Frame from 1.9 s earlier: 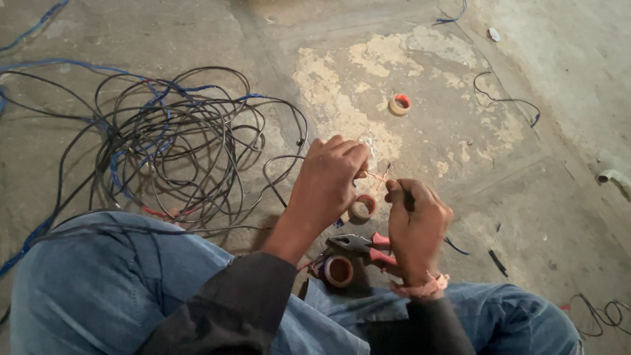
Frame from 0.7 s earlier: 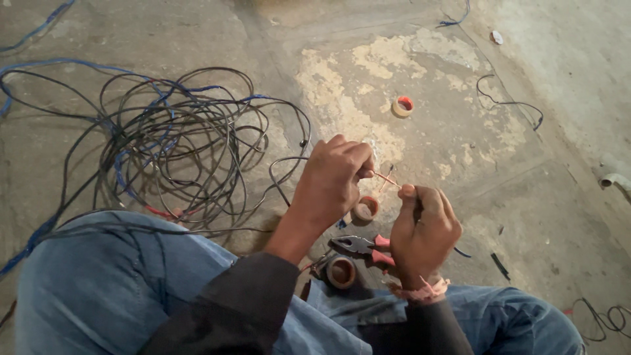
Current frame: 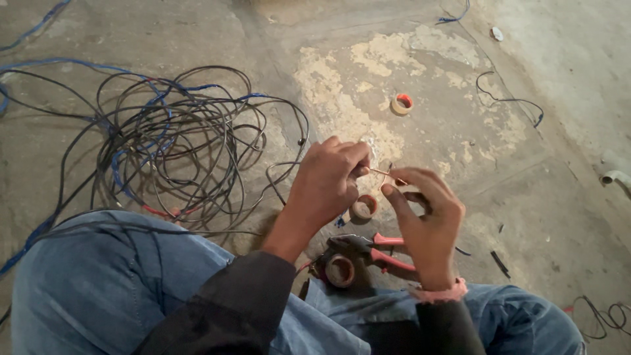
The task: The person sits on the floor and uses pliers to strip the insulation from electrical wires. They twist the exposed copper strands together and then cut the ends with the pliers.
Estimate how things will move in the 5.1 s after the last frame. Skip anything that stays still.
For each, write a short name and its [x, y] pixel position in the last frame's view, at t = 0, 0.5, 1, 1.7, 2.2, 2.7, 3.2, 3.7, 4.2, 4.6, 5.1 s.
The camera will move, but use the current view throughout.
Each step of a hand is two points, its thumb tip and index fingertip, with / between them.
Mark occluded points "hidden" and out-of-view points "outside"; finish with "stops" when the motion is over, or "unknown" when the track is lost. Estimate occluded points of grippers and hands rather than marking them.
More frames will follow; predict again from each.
black electrical cable with copper strands: [372, 170] [373, 181] [372, 178] [373, 172] [368, 167] [354, 150] [348, 152] [348, 148] [356, 168] [363, 173] [359, 163]
red-handled pliers: [369, 248] [369, 248] [369, 248] [369, 248] [369, 248] [369, 248] [367, 249] [378, 202] [368, 203] [375, 201] [370, 193]
left hand: [358, 169]/[359, 167] [356, 182]/[362, 178] [353, 181]/[367, 171] [352, 172]/[364, 166] [356, 172]/[357, 164] [345, 154]/[347, 148] [342, 151]/[341, 152] [345, 151]/[336, 149] [354, 174]/[356, 169] [357, 179]/[359, 172] [352, 171]/[352, 159]
right hand: [385, 185]/[392, 169] [389, 182]/[395, 186] [392, 181]/[382, 185] [395, 181]/[396, 199] [397, 182]/[403, 181] [423, 188]/[416, 200] [374, 252]/[389, 243] [366, 232]/[358, 223] [362, 226]/[351, 219] [366, 223]/[361, 209] [363, 221]/[355, 212]

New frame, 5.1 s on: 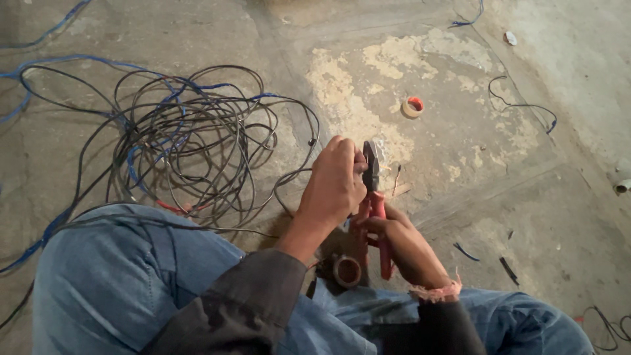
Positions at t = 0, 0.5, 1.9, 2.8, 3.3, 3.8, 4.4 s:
black electrical cable with copper strands: [364, 165] [363, 157] [360, 154] [367, 151] stops
red-handled pliers: [374, 194] [376, 189] [372, 183] [375, 181] stops
left hand: [357, 172]/[356, 160] [353, 159]/[349, 158] [360, 159]/[356, 156] [365, 160]/[362, 152] [368, 158]/[368, 143] [355, 164]/[367, 153] [366, 159]/[361, 150]
right hand: [366, 222]/[358, 213] [361, 223]/[361, 216] [363, 220]/[362, 200] [361, 227]/[364, 188] [363, 225]/[362, 218] [374, 228]/[359, 198] [362, 218]/[374, 177]

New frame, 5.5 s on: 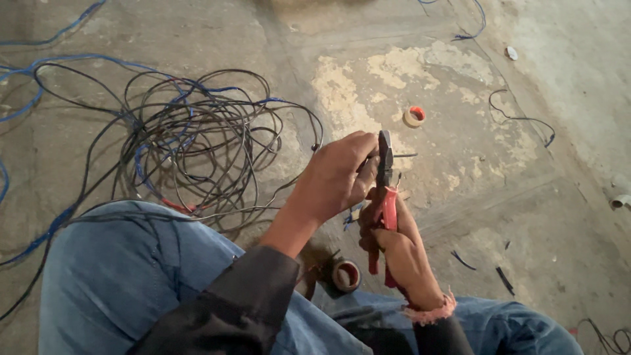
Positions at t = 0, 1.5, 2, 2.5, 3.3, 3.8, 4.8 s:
right hand: [373, 234]/[366, 191] [375, 235]/[373, 192] [374, 228]/[381, 188] [381, 217]/[393, 175] [378, 227]/[383, 182] [375, 232]/[375, 187] [370, 214]/[371, 185]

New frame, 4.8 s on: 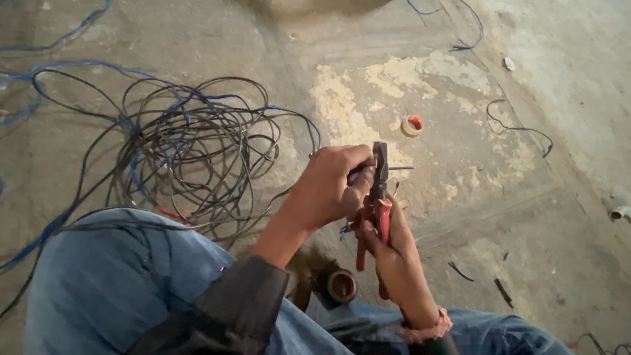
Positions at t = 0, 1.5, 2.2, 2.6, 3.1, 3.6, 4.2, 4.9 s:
black electrical cable with copper strands: [371, 168] [381, 157] [339, 156] [385, 154] [404, 177] [403, 178] [407, 188] [399, 182]
red-handled pliers: [380, 201] [411, 190] [370, 195] [399, 190] [423, 219] [419, 219] [432, 229] [415, 228]
left hand: [368, 171]/[365, 171] [383, 237]/[380, 248] [339, 111]/[334, 47] [383, 171]/[380, 166] [416, 202]/[400, 189] [411, 194]/[385, 194] [420, 215]/[379, 200] [415, 198]/[379, 200]
right hand: [365, 221]/[366, 192] [396, 213]/[400, 185] [357, 221]/[364, 178] [384, 216]/[390, 174] [414, 242]/[417, 219] [405, 225]/[417, 217] [427, 244]/[428, 226] [399, 218]/[402, 226]

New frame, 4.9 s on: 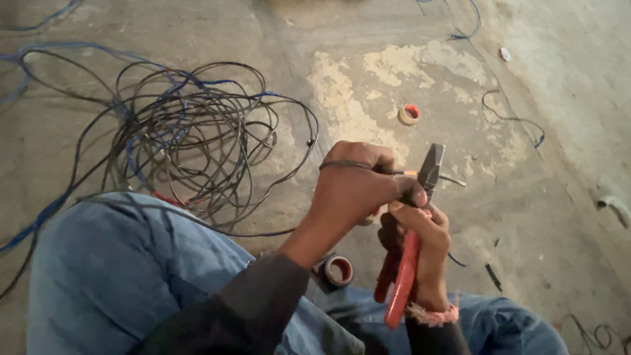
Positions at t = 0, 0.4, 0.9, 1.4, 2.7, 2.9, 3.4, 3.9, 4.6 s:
black electrical cable with copper strands: [400, 173] [412, 153] [337, 120] [378, 149] [405, 184] [399, 181] [395, 175] [388, 168] [392, 169]
red-handled pliers: [416, 217] [429, 208] [393, 226] [414, 224] [411, 238] stops
left hand: [416, 189]/[381, 190] [379, 120]/[381, 158] [329, 118]/[328, 146] [373, 150]/[377, 165] [397, 188]/[400, 184] [385, 186]/[391, 177] [379, 184]/[386, 173] [377, 180]/[383, 168] [381, 177]/[385, 168]
right hand: [400, 208]/[402, 216] [430, 200]/[398, 196] [393, 204]/[399, 219] [397, 230]/[415, 241] [435, 199]/[449, 178] [434, 197]/[455, 171] [435, 192]/[443, 178] [429, 194]/[440, 182] [398, 203]/[402, 199]

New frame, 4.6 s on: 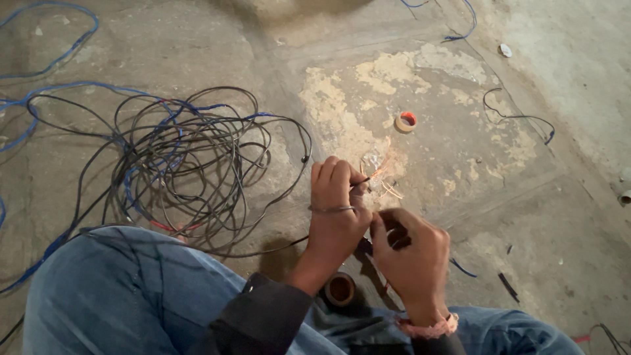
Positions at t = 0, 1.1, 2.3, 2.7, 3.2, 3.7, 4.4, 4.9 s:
left hand: [356, 190]/[358, 181] [358, 202]/[364, 190] [359, 203]/[364, 188] [357, 202]/[363, 184] [361, 204]/[366, 188] [361, 204]/[363, 190] [362, 205]/[367, 190] [365, 204]/[369, 191]
right hand: [376, 216]/[380, 210] [386, 215]/[405, 172] [389, 209]/[393, 190] [384, 217]/[387, 198] [386, 215]/[397, 177] [404, 199]/[412, 184] [374, 203]/[387, 168] [385, 202]/[398, 171]

